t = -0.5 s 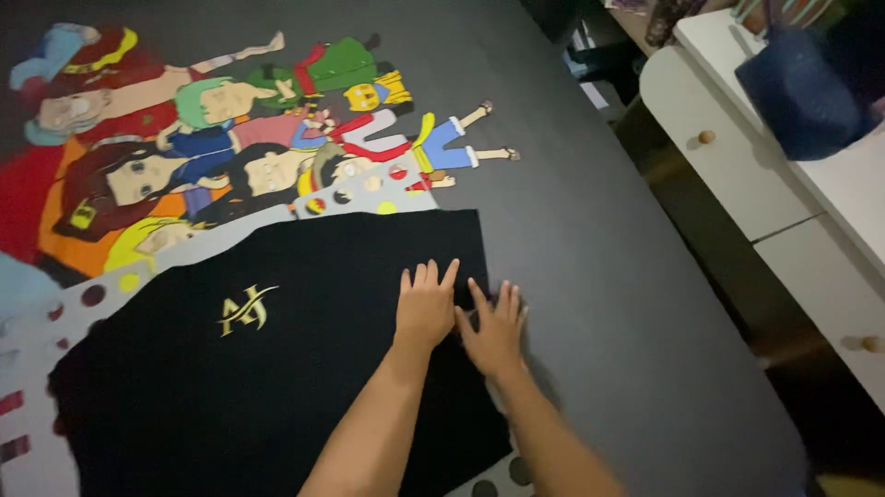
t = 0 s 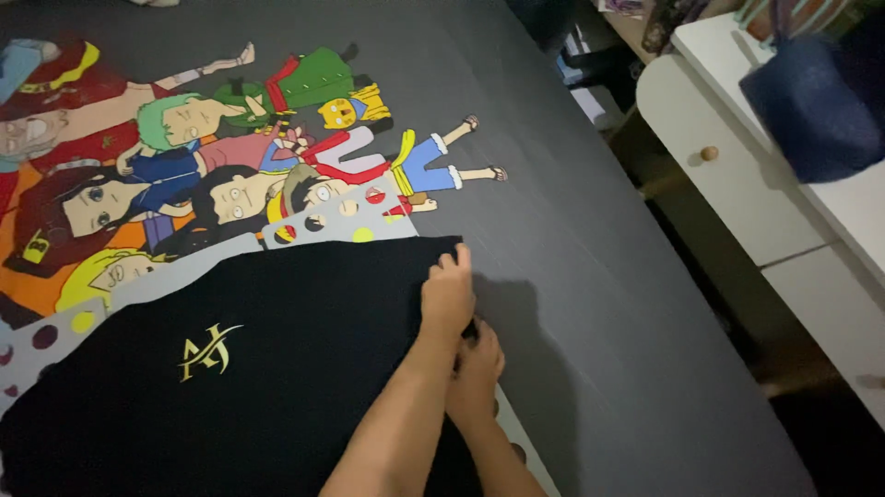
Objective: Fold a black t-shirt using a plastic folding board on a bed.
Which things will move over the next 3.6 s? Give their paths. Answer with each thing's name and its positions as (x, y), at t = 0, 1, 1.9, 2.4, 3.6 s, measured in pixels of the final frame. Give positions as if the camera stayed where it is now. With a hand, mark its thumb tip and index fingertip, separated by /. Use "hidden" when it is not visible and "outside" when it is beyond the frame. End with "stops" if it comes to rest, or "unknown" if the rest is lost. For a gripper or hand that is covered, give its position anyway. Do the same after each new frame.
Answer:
black t-shirt with gold logo: (235, 411) (236, 449) (261, 426) (263, 416) (235, 433)
left hand: (462, 284)/(456, 247) (307, 312)/(293, 271) (205, 365)/(173, 343) (206, 360)/(171, 337) outside
right hand: (434, 349)/(455, 319) (321, 411)/(318, 379) (299, 358)/(304, 302) (302, 351)/(308, 296) outside

